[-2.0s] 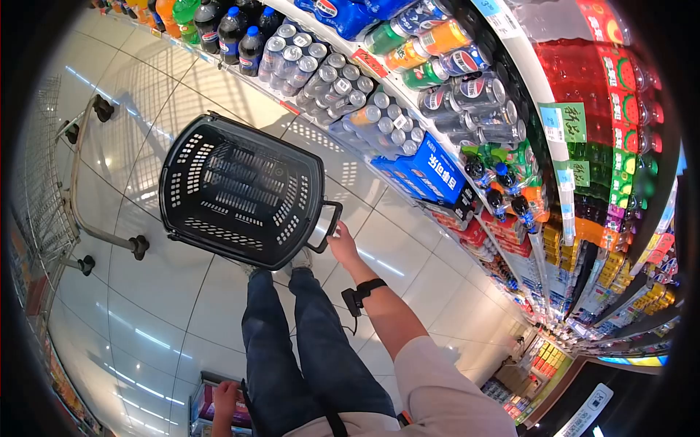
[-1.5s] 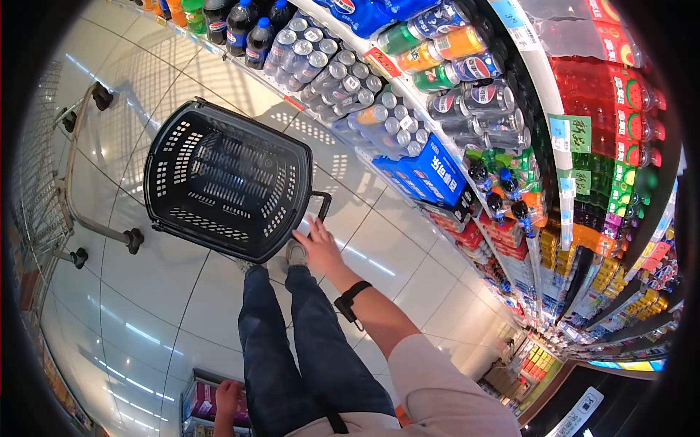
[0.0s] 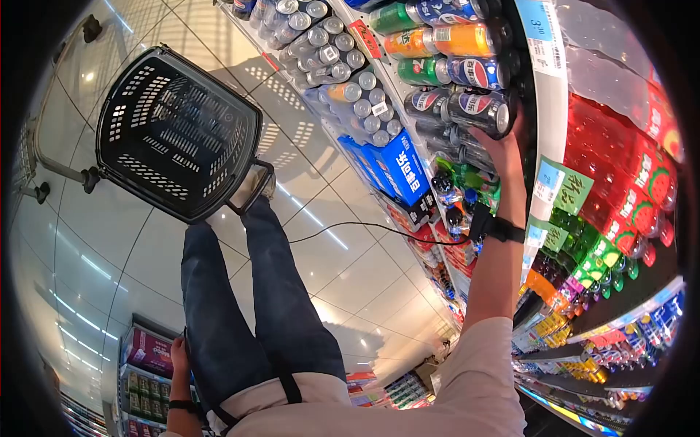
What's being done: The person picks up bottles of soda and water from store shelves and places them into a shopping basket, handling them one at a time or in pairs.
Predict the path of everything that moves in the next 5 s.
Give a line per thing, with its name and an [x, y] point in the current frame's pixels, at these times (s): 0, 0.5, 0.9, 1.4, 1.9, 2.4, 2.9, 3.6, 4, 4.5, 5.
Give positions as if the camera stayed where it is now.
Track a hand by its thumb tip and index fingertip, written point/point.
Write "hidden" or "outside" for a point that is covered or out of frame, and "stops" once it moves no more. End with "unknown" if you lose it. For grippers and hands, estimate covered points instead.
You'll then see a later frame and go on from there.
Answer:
left hand: [183, 339]/[187, 341] [186, 339]/[188, 340] [183, 338]/[183, 339] [184, 342]/[186, 342] [186, 344]/[190, 343] [170, 336]/[174, 335] [114, 319]/[116, 315] [149, 337]/[138, 319] [446, 382]/[463, 346] unknown
right hand: [470, 127]/[512, 95] [474, 133]/[513, 100] [472, 133]/[519, 99] [469, 88]/[516, 76] [461, 59]/[504, 45] [376, 204]/[411, 157] [365, 373]/[390, 355] [385, 380]/[397, 373] [460, 347]/[465, 342] [485, 327]/[490, 321] [479, 325]/[483, 319]

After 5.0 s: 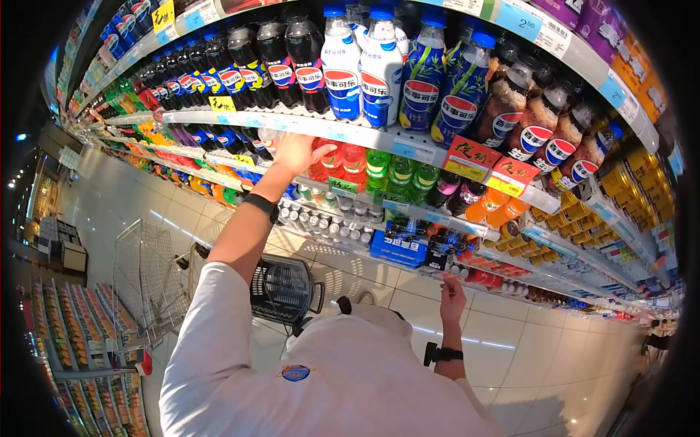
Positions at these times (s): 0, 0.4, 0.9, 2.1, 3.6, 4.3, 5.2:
red watermelon soda bottle: [312, 162] [311, 162] [308, 166] [255, 238] [306, 289] [301, 281] [293, 287]
red watermelon soda bottle: hidden hidden hidden [260, 211] [305, 277] stops
left hand: [331, 146]/[322, 124] [330, 150]/[317, 134] [321, 155]/[312, 130] [245, 214]/[235, 194] [300, 277]/[301, 273] [294, 275]/[292, 272] [269, 311]/[268, 309]
right hand: [447, 286]/[446, 279] [443, 292]/[442, 285] [437, 294]/[435, 288] [413, 286]/[411, 282] [381, 362]/[382, 363] [384, 362]/[384, 361] [366, 279]/[369, 274]

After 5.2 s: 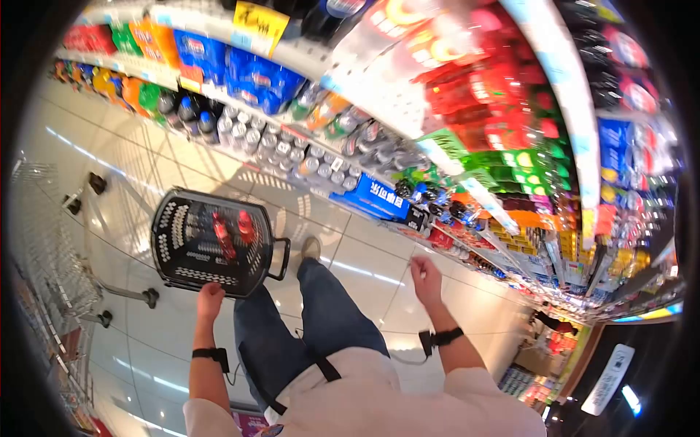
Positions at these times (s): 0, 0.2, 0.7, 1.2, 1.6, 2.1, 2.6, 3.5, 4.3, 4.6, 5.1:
red watermelon soda bottle: [246, 226] [246, 226] [246, 226] [246, 226] [246, 226] [246, 226] [246, 226] [246, 226] [238, 225] [287, 241] [287, 241]
red watermelon soda bottle: [492, 131] [492, 131] [505, 130] [524, 148] [555, 187] [279, 387] [207, 260] [217, 228] [215, 225] [215, 225] [225, 229]
left hand: [221, 292]/[217, 287] [210, 319]/[205, 310] [217, 372]/[209, 364] [212, 377]/[207, 369] [210, 370]/[201, 358] [291, 388]/[255, 364] [221, 261]/[207, 258] [231, 231]/[221, 228] [248, 237]/[232, 239] [233, 229]/[216, 228] [228, 230]/[216, 228]
right hand: [412, 266]/[413, 259] [477, 210]/[489, 197] [537, 125]/[538, 137] [538, 150]/[553, 137] [557, 202]/[582, 180] [293, 402]/[274, 380] [346, 294]/[344, 283] [360, 316]/[359, 314] [359, 313]/[358, 313] [368, 312]/[368, 310] [363, 313]/[362, 313]

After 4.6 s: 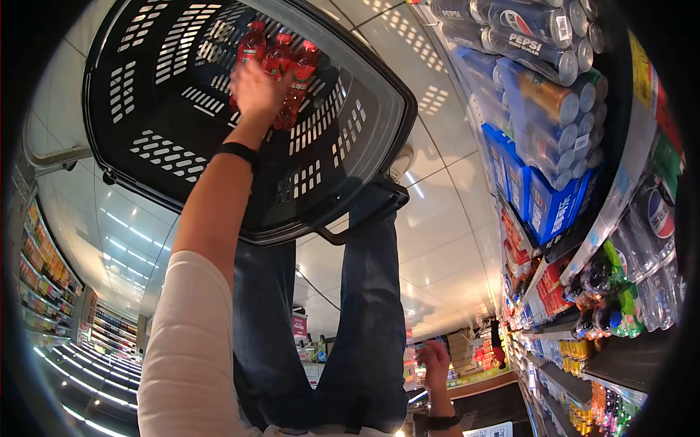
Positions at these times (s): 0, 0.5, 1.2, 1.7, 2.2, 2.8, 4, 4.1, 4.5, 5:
red watermelon soda bottle: [249, 57] [273, 71] [332, 118] stops
left hand: [290, 76]/[255, 62] [279, 72]/[258, 58] [333, 166]/[327, 145] [278, 346]/[262, 311] outside/[209, 431] outside outside outside outside outside
right hand: [426, 349]/[426, 344] [418, 343]/[417, 340] [457, 359]/[455, 351] outside unknown

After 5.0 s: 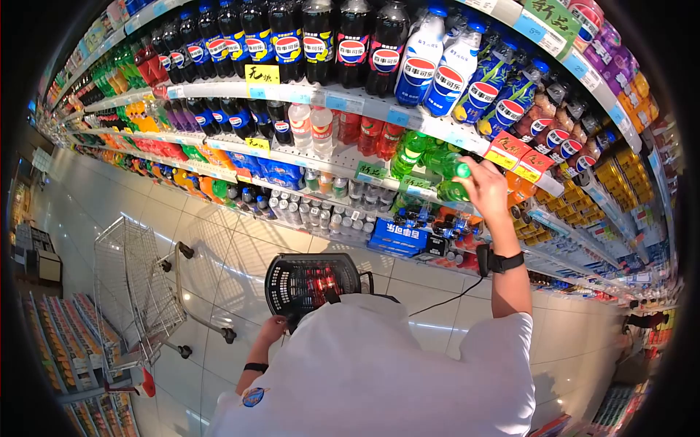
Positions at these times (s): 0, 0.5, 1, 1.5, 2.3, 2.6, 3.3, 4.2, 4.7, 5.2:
green soda bottle: [448, 168] [379, 252] [309, 284] [286, 284] [302, 284] stops
green soda bottle: [455, 189] [396, 267] [309, 256] [285, 259] [306, 279] [305, 271] [291, 283] stops
green soda bottle: [409, 154] [409, 154] [409, 154] [409, 154] [409, 154] [409, 154] [409, 154] [409, 154] [412, 152] [383, 222]
left hand: [287, 324]/[285, 322] [348, 280]/[345, 243] [315, 305]/[323, 276] [293, 285]/[285, 286] [309, 284]/[300, 289] [314, 292]/[319, 278] [300, 291]/[293, 291] [314, 300]/[314, 301] [310, 312]/[309, 314] [318, 291]/[315, 283]
right hand: [458, 181]/[462, 161] [396, 265]/[393, 240] [309, 281]/[304, 262] [296, 282]/[298, 274] [316, 294]/[318, 288] [317, 285]/[318, 279] [327, 285]/[326, 275] [402, 217]/[403, 209] [397, 157]/[409, 148] [370, 228]/[377, 202]

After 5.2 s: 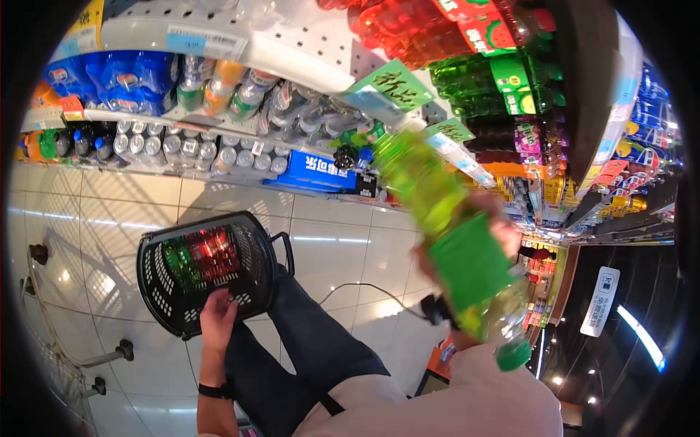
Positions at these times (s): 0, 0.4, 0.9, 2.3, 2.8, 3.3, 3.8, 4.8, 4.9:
green soda bottle: [454, 246] [257, 298] [180, 261] [180, 267] stops
dark soda bottle with purple cap: [514, 135] [514, 135] [514, 135] [514, 135] [514, 135] [514, 135] [513, 141] [575, 252] [559, 276]
dark soda bottle with purple cap: [518, 157] [518, 157] [518, 157] [518, 157] [518, 157] [518, 157] [519, 148] [580, 236] [569, 247]
left hand: [237, 309]/[225, 295] [247, 317]/[234, 291] [188, 286]/[175, 280] [187, 338]/[185, 338] [205, 425]/[195, 416] [221, 436]/[213, 429] [216, 427]/[210, 422] [210, 416]/[208, 410] [221, 416]/[210, 408]
right hand: [409, 250]/[450, 197] [253, 320]/[251, 290] [284, 318]/[280, 318] [400, 232]/[408, 226] [558, 165]/[566, 183] [559, 141]/[568, 148] [552, 129]/[558, 138] [598, 265]/[606, 263] [586, 291]/[595, 284]

